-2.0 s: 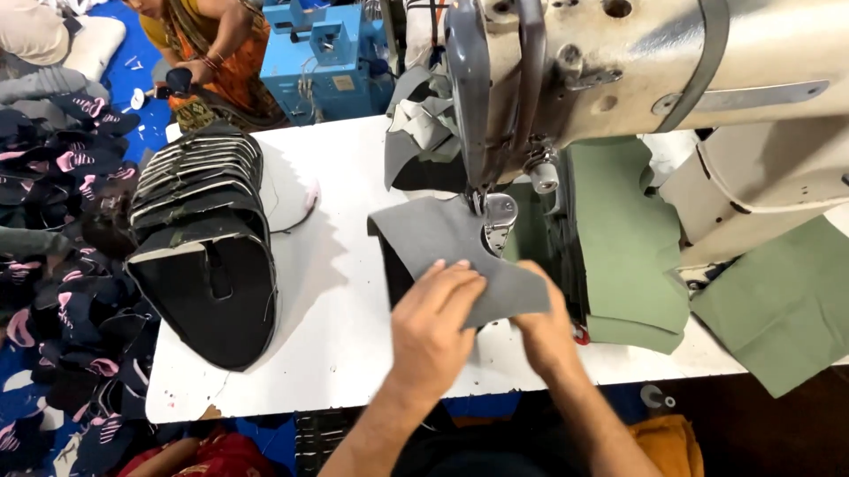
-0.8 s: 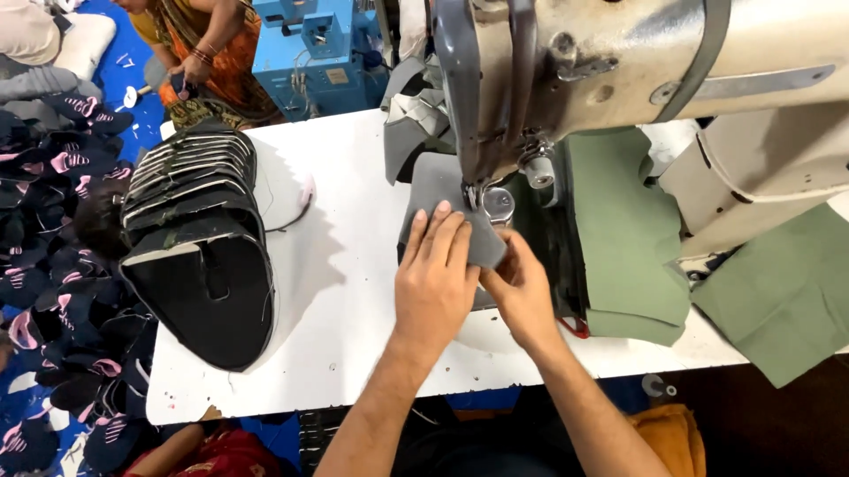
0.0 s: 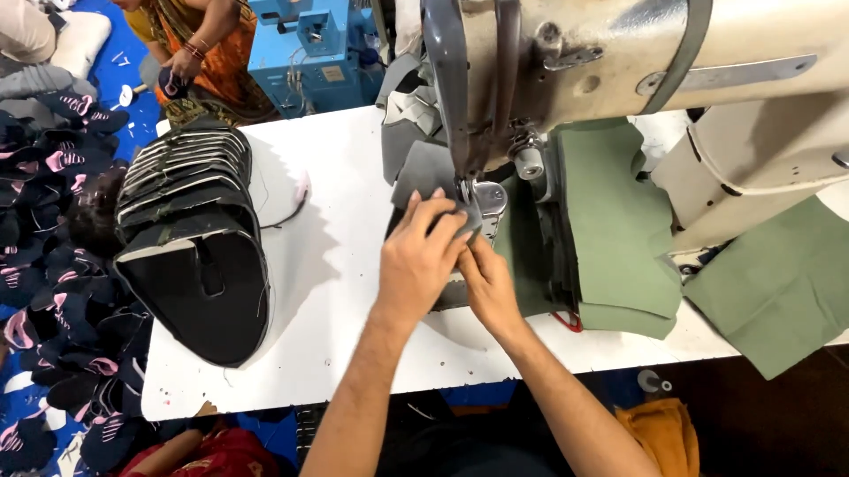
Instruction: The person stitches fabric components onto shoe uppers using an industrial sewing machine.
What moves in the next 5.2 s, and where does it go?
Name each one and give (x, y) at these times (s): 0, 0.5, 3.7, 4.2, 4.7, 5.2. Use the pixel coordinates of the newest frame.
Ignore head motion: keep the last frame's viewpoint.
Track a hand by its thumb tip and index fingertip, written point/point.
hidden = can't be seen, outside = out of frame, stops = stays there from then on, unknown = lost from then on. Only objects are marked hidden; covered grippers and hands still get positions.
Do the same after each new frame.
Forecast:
black shoe upper with grey lining: (427, 205) (416, 193) (427, 151) stops
black shoe upper with green trim: (196, 291) (196, 291) (196, 291) (227, 300) (418, 280) (418, 280)
green and grey fabric piece: (614, 228) (614, 228) (614, 228) (614, 228) (614, 228) outside
left hand: (465, 234)/(462, 216) (460, 213)/(454, 206) (346, 236)/(323, 226) (301, 371)/(289, 365) (613, 325)/(617, 279) (660, 283)/(665, 265)
right hand: (461, 246)/(450, 236) (453, 225)/(435, 229) unknown

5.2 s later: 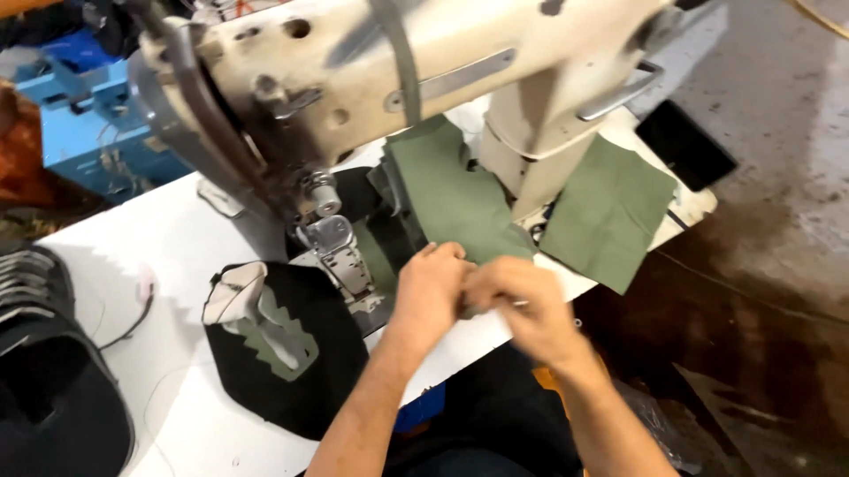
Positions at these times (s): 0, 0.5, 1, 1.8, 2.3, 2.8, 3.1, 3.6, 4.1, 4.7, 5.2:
black shoe upper with green trim: (281, 347) (281, 347) (267, 386) (233, 359) (236, 354) (226, 270) (222, 227) (222, 222) (224, 216) (219, 232) (212, 223)
green and grey fabric piece: (458, 199) (450, 346) (385, 462) (311, 429) (312, 421) (319, 383) (301, 356) (295, 344) (289, 349) (284, 342) (271, 339)
metal sewing machine lever: (621, 93) hidden hidden hidden hidden hidden hidden (553, 139) (565, 150) (576, 159) (538, 149)
left hand: (464, 287)/(463, 269) (381, 391)/(389, 371) outside (239, 448)/(228, 434) (239, 448)/(212, 436) (235, 370)/(207, 346) (217, 314)/(195, 287) (227, 305)/(219, 292) (229, 303)/(225, 293) (223, 310)/(217, 301) (216, 299)/(208, 292)
right hand: (501, 296)/(489, 297) (429, 230)/(423, 200) (228, 364)/(211, 361) (308, 432)/(280, 393) (285, 406)/(278, 401) (273, 333)/(276, 295) (264, 286)/(271, 246) (476, 164)/(469, 163) unknown

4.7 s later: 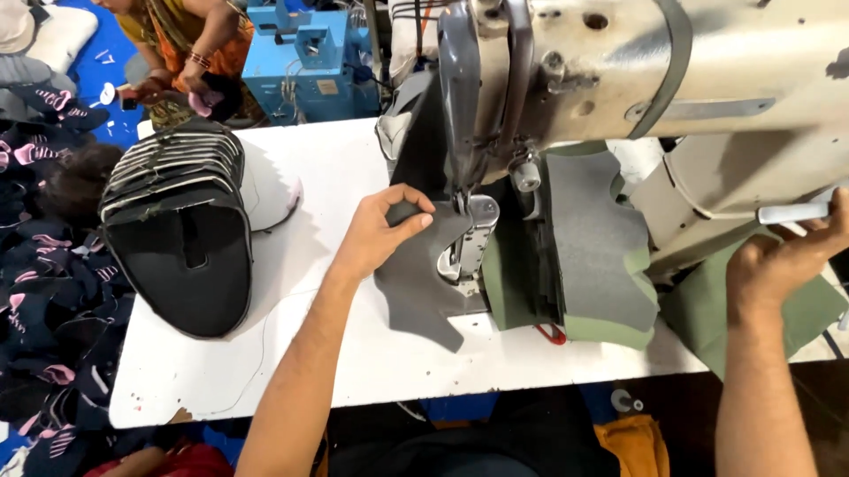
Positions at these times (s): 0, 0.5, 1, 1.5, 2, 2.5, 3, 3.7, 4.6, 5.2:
black shoe upper with green trim: (419, 156) (419, 147) (406, 235) (403, 231) (427, 252) (464, 268) (475, 261) (441, 259) (412, 223) (423, 241)
green and grey fabric piece: (422, 272) (414, 265) (464, 285) (477, 269) (469, 249) (457, 232) (442, 212) (445, 192) (433, 172) (421, 184)
metal sewing machine lever: (796, 212) (806, 183) stops
left hand: (429, 220)/(426, 210) (427, 208)/(423, 200) (449, 248)/(432, 224) (450, 238)/(432, 215) (442, 189)/(424, 164) (475, 306)/(484, 263) (469, 258)/(460, 235) (434, 233)/(452, 218) (427, 187)/(433, 168) (437, 235)/(442, 214)
right hand: (768, 246)/(833, 201) (651, 255)/(664, 217) (512, 285)/(495, 281) (517, 266)/(516, 266) (504, 247)/(508, 237) (516, 273)/(492, 268) (482, 266)/(486, 291) (462, 246)/(447, 262) (447, 211)/(424, 224) (458, 220)/(451, 247)

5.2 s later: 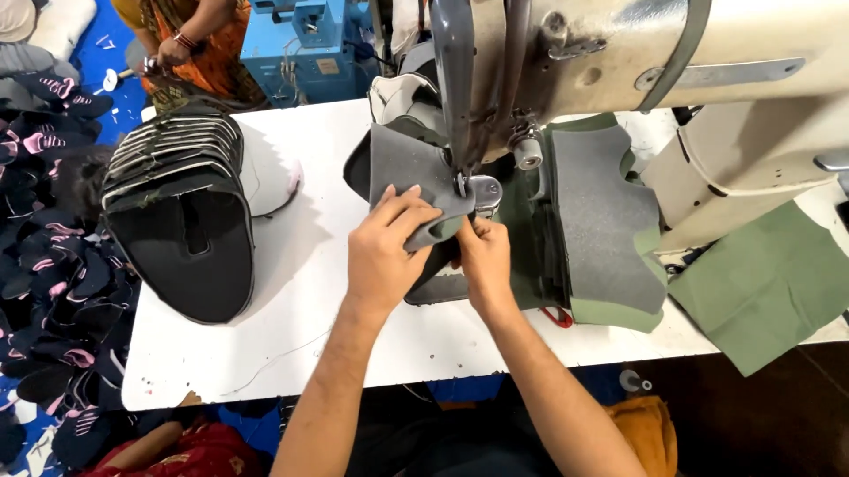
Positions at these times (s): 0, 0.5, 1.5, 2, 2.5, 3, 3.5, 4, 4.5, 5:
black shoe upper with green trim: (418, 238) (417, 231) (421, 242) (415, 244) (417, 250) (419, 267) (426, 271) (439, 285) (447, 300) (450, 270)
green and grey fabric piece: (414, 179) (414, 178) (406, 178) (409, 175) (409, 175) (411, 186) (409, 198) (419, 222) (422, 236) (436, 231)
left hand: (430, 232)/(434, 211) (431, 228)/(436, 208) (417, 230)/(411, 214) (414, 231)/(420, 203) (409, 229)/(411, 213) (406, 242)/(411, 217) (404, 251)/(409, 226) (427, 279)/(430, 253) (427, 302)/(435, 273) (480, 272)/(489, 252)
right hand: (455, 215)/(449, 243) (428, 253)/(443, 223) (415, 258)/(443, 226) (410, 264)/(440, 222) (415, 264)/(436, 252) (432, 274)/(444, 259) (447, 274)/(464, 251) (466, 282)/(480, 247) (474, 284)/(490, 251) (508, 252)/(509, 222)

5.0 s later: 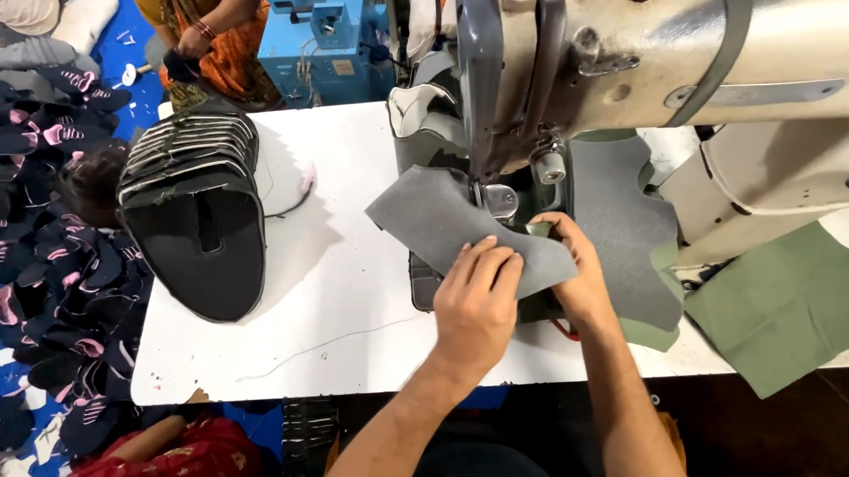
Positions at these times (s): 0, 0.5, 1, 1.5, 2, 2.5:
black shoe upper with green trim: (471, 272) (446, 248) (436, 230) (430, 229) (419, 217) (424, 209)
green and grey fabric piece: (458, 232) (461, 203) (468, 193) (456, 188) (446, 164) (441, 155)
left hand: (503, 275)/(514, 255) (487, 258)/(495, 230) (483, 234)/(490, 212) (482, 233)/(485, 212) (478, 212)/(477, 200) (471, 207)/(471, 197)
right hand: (529, 256)/(531, 226) (512, 256)/(523, 222) (485, 253)/(498, 227) (472, 257)/(465, 247) (466, 232)/(460, 241) (469, 221)/(453, 231)

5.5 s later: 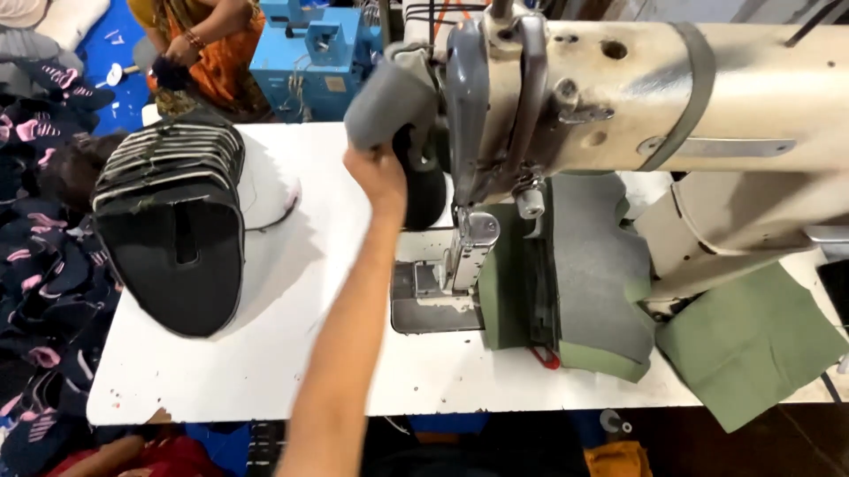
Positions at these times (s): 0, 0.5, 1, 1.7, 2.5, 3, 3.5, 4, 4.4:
black shoe upper with green trim: (418, 166) (371, 222) (371, 222) (371, 222) (371, 222) (371, 222) (371, 222) (371, 222) hidden
green and grey fabric piece: (390, 103) (352, 206) (352, 206) (352, 206) (352, 206) (352, 206) (352, 206) (352, 206) hidden
black shoe upper with green trim: (174, 262) (174, 262) (140, 325) (347, 318) (344, 332) (356, 282) (363, 277) (363, 281) (406, 188)
green and grey fabric piece: (600, 272) (600, 272) (600, 272) (575, 274) (408, 450) (373, 387) (369, 376) (370, 377) (419, 338)
left hand: (397, 144)/(397, 140) (280, 250)/(258, 245) (192, 354)/(165, 357) (425, 378)/(426, 365) (382, 436)/(381, 420) (351, 376)/(349, 363) (358, 367)/(353, 352) (360, 364)/(328, 333) (421, 282)/(425, 254)

